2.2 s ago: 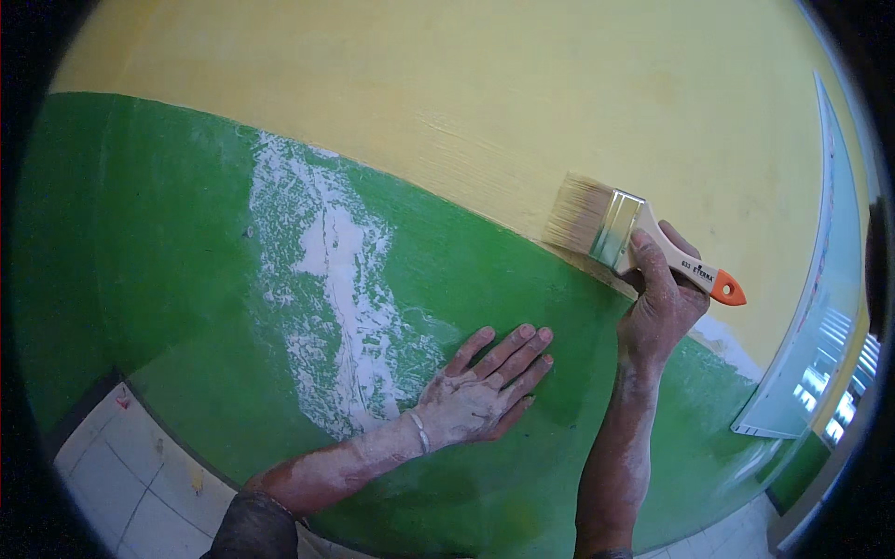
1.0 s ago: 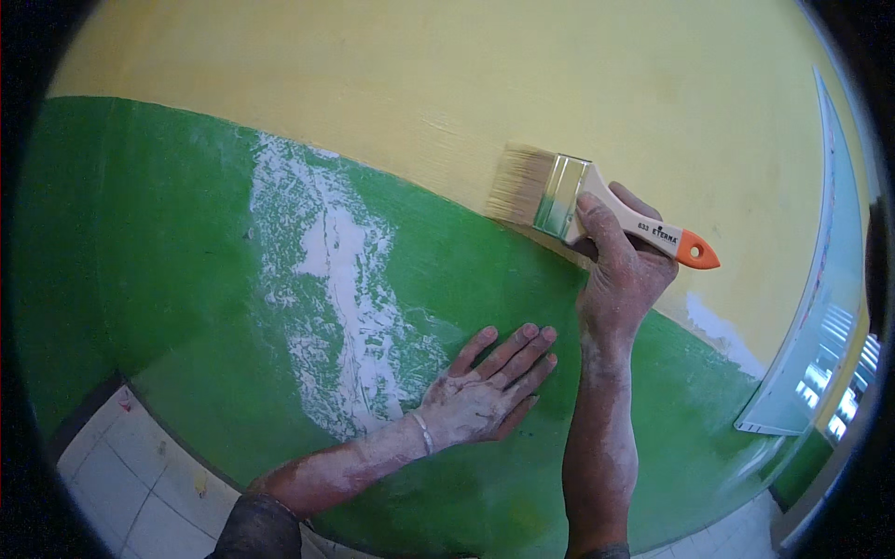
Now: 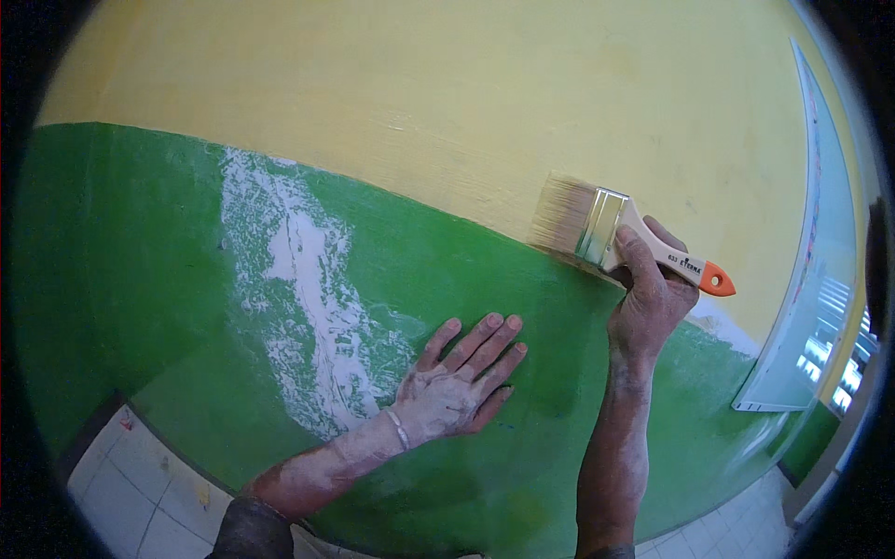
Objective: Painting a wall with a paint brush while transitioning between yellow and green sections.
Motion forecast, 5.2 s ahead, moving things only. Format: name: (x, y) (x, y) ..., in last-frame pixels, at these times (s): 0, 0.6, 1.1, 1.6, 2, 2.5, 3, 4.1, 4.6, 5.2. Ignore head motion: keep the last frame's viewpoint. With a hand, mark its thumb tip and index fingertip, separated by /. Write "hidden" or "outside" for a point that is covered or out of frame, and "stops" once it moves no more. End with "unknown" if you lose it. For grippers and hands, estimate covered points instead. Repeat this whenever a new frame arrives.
wooden paint brush with orange handle tip: (626, 233) (659, 256) (665, 236) (617, 221) (656, 252) (740, 275) (667, 197) (638, 248) (664, 267) (700, 240)
right hand: (631, 234)/(644, 222) (664, 257)/(674, 246) (685, 236)/(689, 222) (630, 222)/(641, 213) (666, 254)/(673, 245) (767, 289)/(766, 281) (691, 229)/(688, 207) (657, 244)/(657, 255) (683, 266)/(682, 276) (736, 234)/(729, 223)

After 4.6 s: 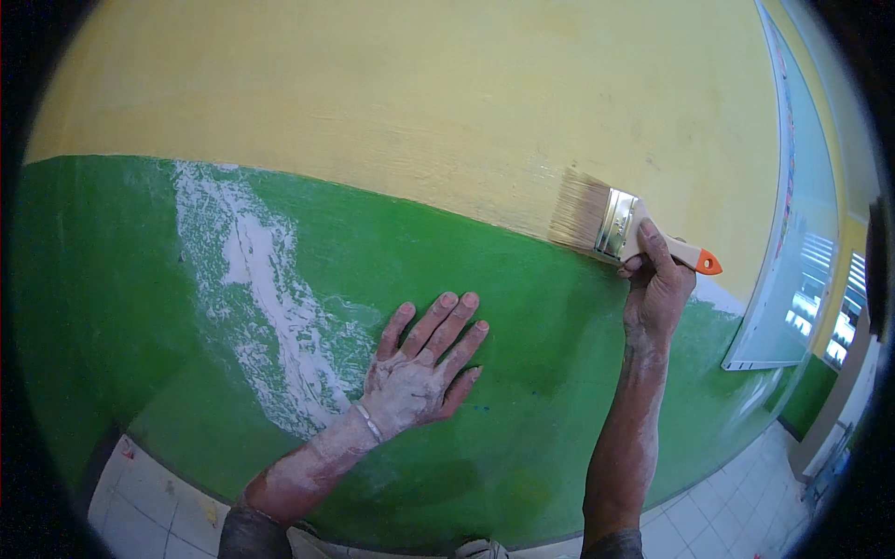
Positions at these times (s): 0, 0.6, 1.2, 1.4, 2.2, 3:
wooden paint brush with orange handle tip: (629, 229) (665, 198) (545, 127) (539, 130) (527, 112) (681, 225)
right hand: (650, 226)/(649, 237) (704, 188)/(695, 177) (540, 109)/(552, 77) (532, 111)/(545, 79) (525, 85)/(536, 59) (698, 230)/(696, 235)

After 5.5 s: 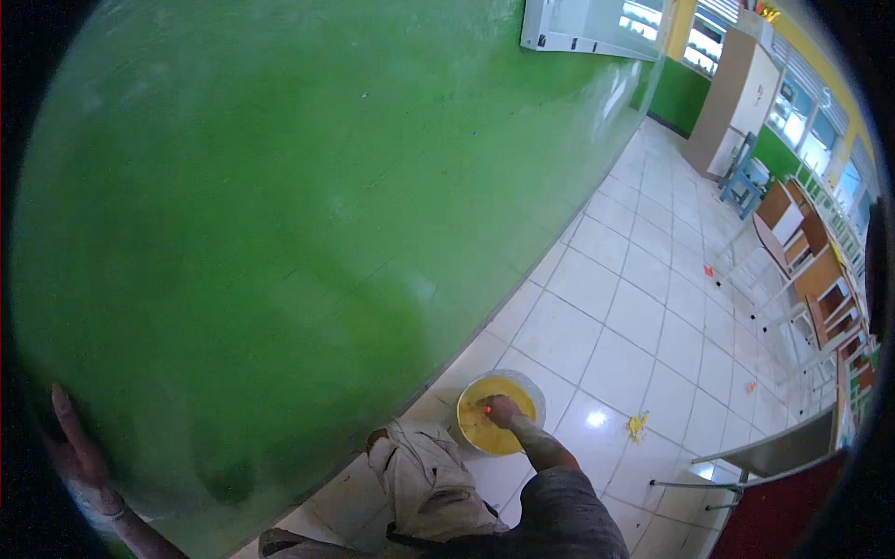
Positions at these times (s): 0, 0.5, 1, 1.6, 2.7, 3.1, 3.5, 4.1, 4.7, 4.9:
wooden paint brush with orange handle tip: (482, 408) (478, 422) (484, 425) (555, 355) outside outside outside outside outside outside
right hand: (483, 409)/(476, 400) (485, 427)/(471, 422) (497, 433)/(483, 430) (571, 355)/(565, 357) outside outside outside outside outside outside

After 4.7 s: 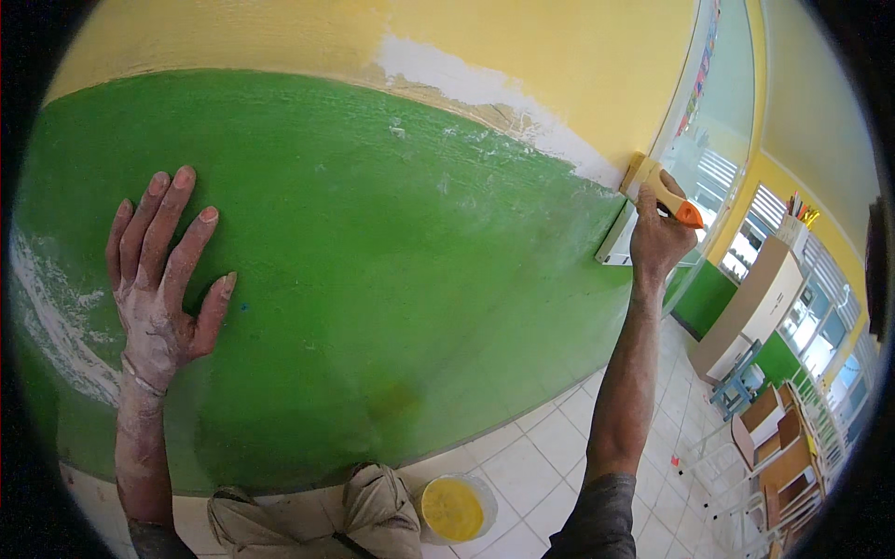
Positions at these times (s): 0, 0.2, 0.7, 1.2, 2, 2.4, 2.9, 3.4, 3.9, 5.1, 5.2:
wooden paint brush with orange handle tip: (656, 186) (651, 183) (662, 189) (647, 188) (653, 193) (642, 185) (649, 187) (648, 184) (634, 181) (645, 186) (675, 190)
right hand: (649, 185)/(664, 174) (644, 186)/(656, 172) (658, 190)/(671, 177) (640, 188)/(652, 171) (647, 193)/(660, 178) (632, 185)/(646, 167) (634, 185)/(647, 169) (642, 185)/(656, 171) (621, 178)/(640, 165) (630, 183)/(646, 173) (671, 189)/(688, 185)

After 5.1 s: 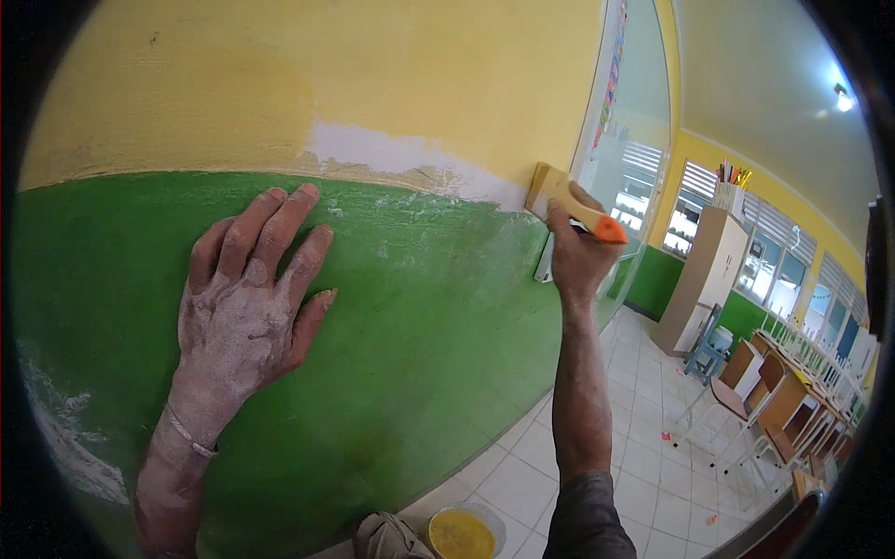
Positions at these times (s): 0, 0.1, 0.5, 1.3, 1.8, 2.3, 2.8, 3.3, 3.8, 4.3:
wooden paint brush with orange handle tip: (569, 205) (597, 204) (640, 215) (597, 206) (585, 202) (580, 202) (573, 201) (566, 197) (558, 194) (549, 188)
right hand: (554, 206)/(568, 193) (593, 205)/(609, 197) (658, 202)/(650, 210) (601, 195)/(604, 193) (588, 192)/(589, 191) (582, 192)/(584, 189) (573, 190)/(573, 188) (564, 186)/(564, 184) (555, 182)/(556, 180) (547, 175)/(548, 173)

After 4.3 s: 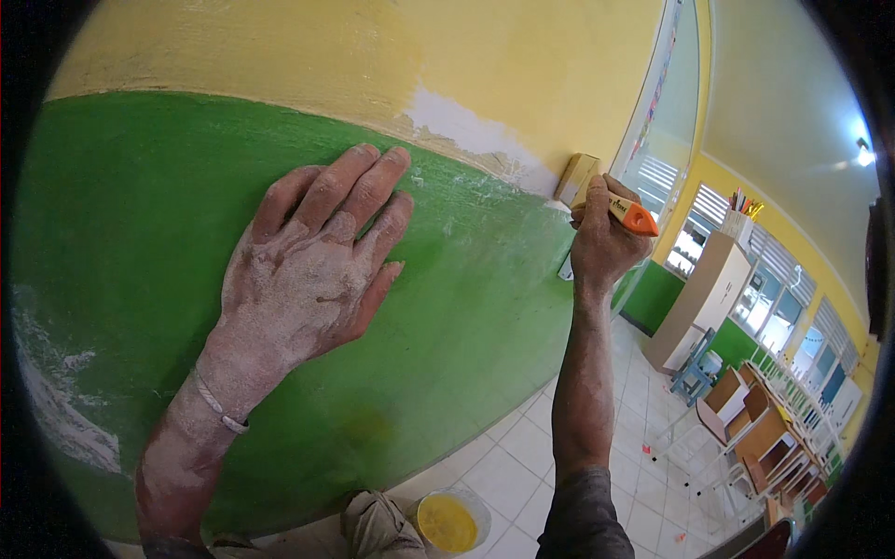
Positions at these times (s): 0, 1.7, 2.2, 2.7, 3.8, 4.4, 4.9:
wooden paint brush with orange handle tip: (598, 194) (421, 524) (462, 521) (513, 501) (627, 203) (617, 197) (609, 195)
right hand: (600, 182)/(599, 180) (417, 529)/(413, 523) (452, 519)/(449, 518) (516, 492)/(505, 491) (622, 202)/(632, 183) (613, 195)/(624, 178) (600, 191)/(612, 174)

